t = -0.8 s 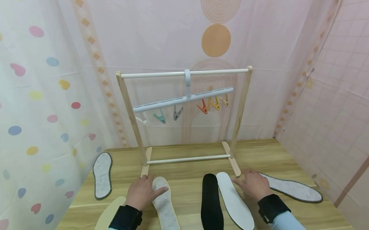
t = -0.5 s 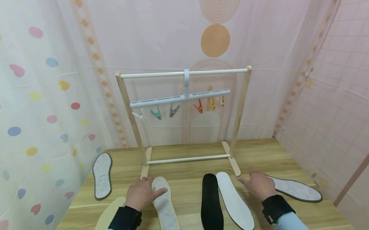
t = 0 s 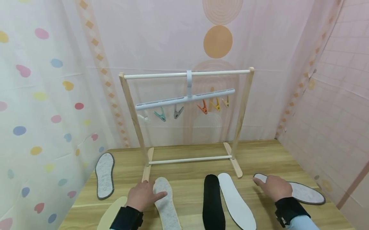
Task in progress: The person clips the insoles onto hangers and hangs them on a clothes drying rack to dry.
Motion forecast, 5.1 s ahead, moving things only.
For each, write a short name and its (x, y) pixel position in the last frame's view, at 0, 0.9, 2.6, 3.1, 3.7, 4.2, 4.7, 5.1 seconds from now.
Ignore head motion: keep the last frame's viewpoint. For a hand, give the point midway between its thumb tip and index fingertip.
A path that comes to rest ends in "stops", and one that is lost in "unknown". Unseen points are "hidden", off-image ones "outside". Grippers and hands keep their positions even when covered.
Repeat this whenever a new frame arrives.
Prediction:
gray insole with dark edging: (295, 190) (295, 190) (287, 192) (286, 192) (286, 190) (281, 182) (272, 178) (270, 172)

